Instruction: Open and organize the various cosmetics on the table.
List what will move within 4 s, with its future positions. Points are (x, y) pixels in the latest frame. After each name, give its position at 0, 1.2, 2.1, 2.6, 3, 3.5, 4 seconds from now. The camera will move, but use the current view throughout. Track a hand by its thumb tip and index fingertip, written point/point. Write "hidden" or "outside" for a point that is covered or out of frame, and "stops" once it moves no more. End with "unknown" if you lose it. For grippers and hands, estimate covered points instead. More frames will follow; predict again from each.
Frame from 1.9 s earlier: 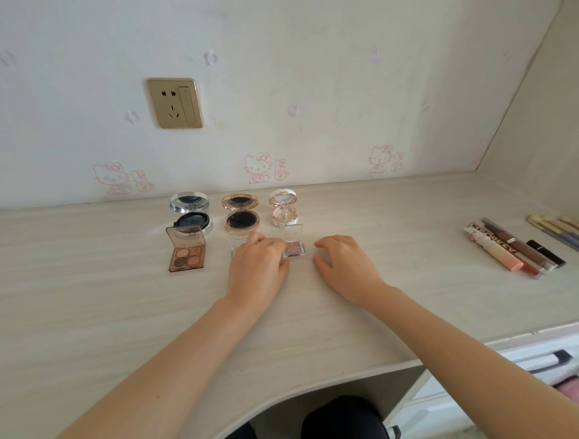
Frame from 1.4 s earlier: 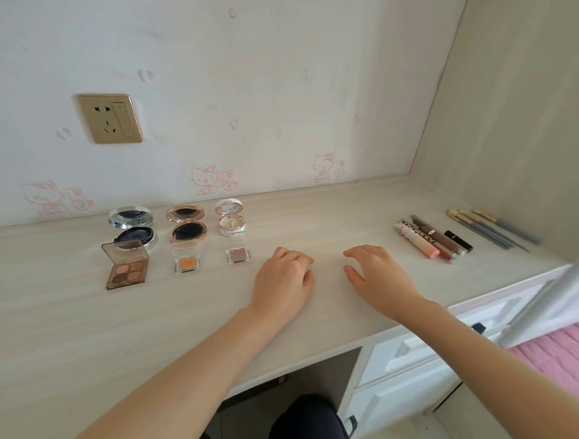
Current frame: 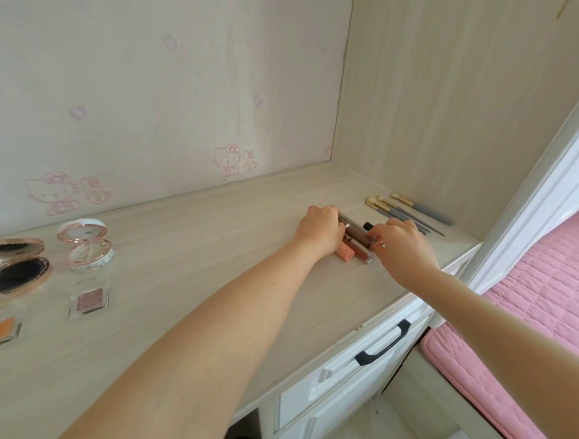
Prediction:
brown and rose-gold lipstick: (351, 231) (236, 257) outside outside outside outside outside
brown lipstick cap: (364, 239) (272, 247) (13, 399) outside outside outside (18, 362)
left hand: (339, 222)/(339, 219) (248, 263)/(237, 245) (11, 405)/(18, 388) outside outside outside outside
right hand: (375, 239)/(368, 233) (287, 246)/(279, 232) (17, 399)/(30, 372) outside outside outside (31, 360)/(31, 350)

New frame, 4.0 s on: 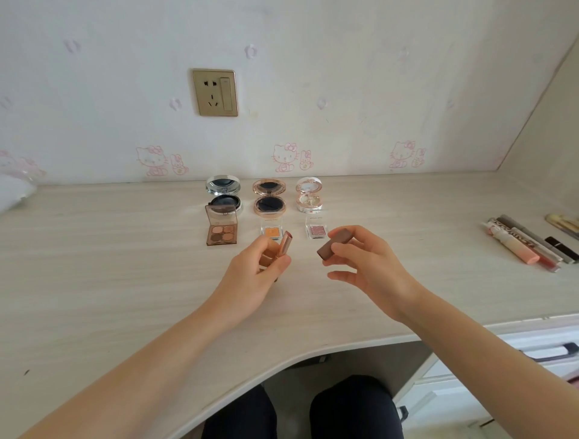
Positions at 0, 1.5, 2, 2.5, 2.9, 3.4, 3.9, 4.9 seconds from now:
brown and rose-gold lipstick: (283, 248) (344, 181) (342, 190) stops
brown lipstick cap: (335, 244) (359, 189) (352, 194) stops
left hand: (288, 256)/(285, 258) (343, 185)/(338, 184) (340, 192)/(338, 189) (337, 190)/(337, 188) (338, 190)/(336, 186) (342, 173)/(341, 170) (426, 220)/(424, 214) (545, 222)/(545, 216)
right hand: (334, 247)/(328, 242) (358, 194)/(358, 185) (350, 201)/(351, 191) (349, 200)/(350, 194) (352, 198)/(354, 188) (383, 196)/(381, 186) (476, 224)/(470, 209) outside/(571, 242)

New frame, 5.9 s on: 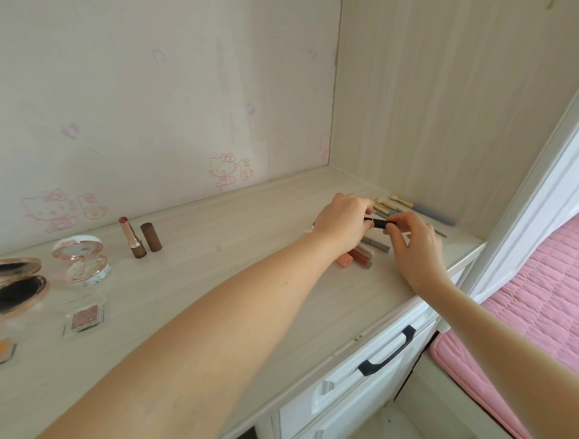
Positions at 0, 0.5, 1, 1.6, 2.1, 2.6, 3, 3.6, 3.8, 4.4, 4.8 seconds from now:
black and rose-gold lipstick: (369, 222) (278, 246) (107, 341) (13, 401) (7, 408) (1, 416) outside outside (9, 362) (128, 262) (142, 261)
black lipstick cap: (385, 224) (300, 247) (141, 338) (35, 394) (30, 403) (20, 408) (47, 378) (67, 364) (97, 342) (165, 261) (162, 258)
left hand: (371, 218)/(370, 209) (283, 248)/(284, 244) (111, 348)/(117, 325) (4, 428)/outside (1, 416)/(24, 403) (12, 421)/outside outside outside (27, 365)/(8, 364) (130, 261)/(127, 261) (141, 261)/(139, 256)
right hand: (389, 224)/(385, 221) (307, 248)/(302, 239) (147, 340)/(132, 327) (39, 397)/(24, 379) (34, 410)/(12, 396) (33, 410)/(8, 398) (55, 382)/(49, 368) (75, 360)/(63, 353) (102, 337)/(94, 330) (165, 262)/(167, 251) (161, 260)/(162, 250)

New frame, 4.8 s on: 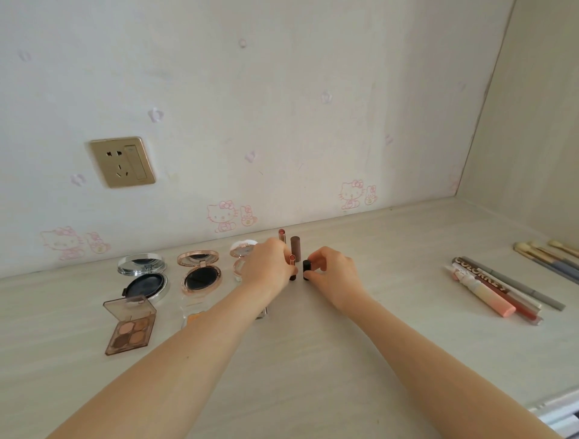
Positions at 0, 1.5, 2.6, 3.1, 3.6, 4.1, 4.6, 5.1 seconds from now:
pink lip gloss with white bunny cap: (482, 291) (482, 291) (483, 291) (476, 286) (422, 292) (335, 305) (247, 341) (231, 351)
left hand: (293, 269)/(292, 265) (293, 257)/(295, 252) (452, 270)/(444, 258) (450, 261)/(435, 249) (411, 270)/(384, 254) (348, 317)/(335, 285) (261, 341)/(269, 309) (240, 373)/(224, 350)
right hand: (306, 271)/(307, 263) (370, 283)/(367, 268) (498, 303)/(497, 291) (489, 311)/(493, 292) (430, 317)/(445, 309) (337, 337)/(357, 335) (269, 345)/(280, 333) (229, 344)/(243, 348)

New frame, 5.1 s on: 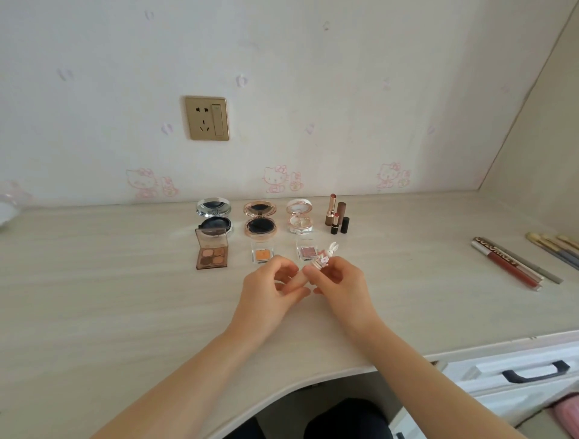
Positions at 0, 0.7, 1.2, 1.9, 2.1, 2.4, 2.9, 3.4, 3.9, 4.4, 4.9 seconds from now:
right hand: (304, 267)/(312, 273) (308, 269)/(313, 272) (308, 276)/(317, 257) (309, 274)/(319, 252) (308, 273)/(316, 262) (310, 272)/(322, 254) (310, 272)/(323, 251) (311, 272)/(322, 253) (311, 269)/(322, 257) (319, 269)/(323, 257) (328, 263)/(334, 241)

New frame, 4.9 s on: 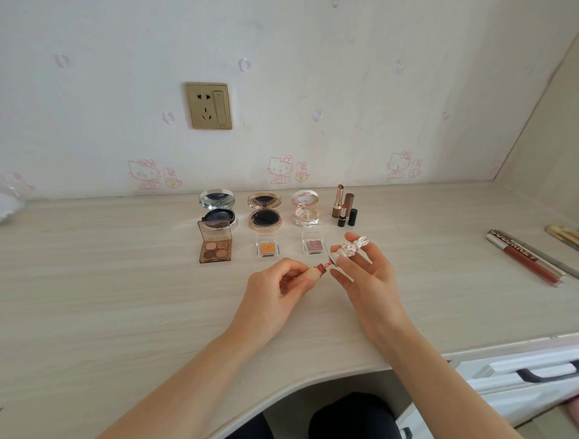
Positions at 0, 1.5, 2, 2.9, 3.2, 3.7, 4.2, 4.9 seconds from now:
pink lip gloss with white bunny cap: (321, 269) (349, 244) (344, 247) stops
left hand: (314, 282)/(314, 271) (362, 275)/(367, 264) (359, 271)/(365, 261) (366, 268)/(374, 261) (423, 255)/(433, 250) (483, 248)/(489, 240) (491, 236)/(489, 224) (488, 239)/(492, 235)
right hand: (336, 257)/(342, 234) (341, 230)/(346, 234) (336, 233)/(340, 235) (413, 243)/(405, 246) (485, 263)/(473, 257) (558, 271)/(545, 264) (557, 259)/(549, 255) (534, 264)/(534, 261)

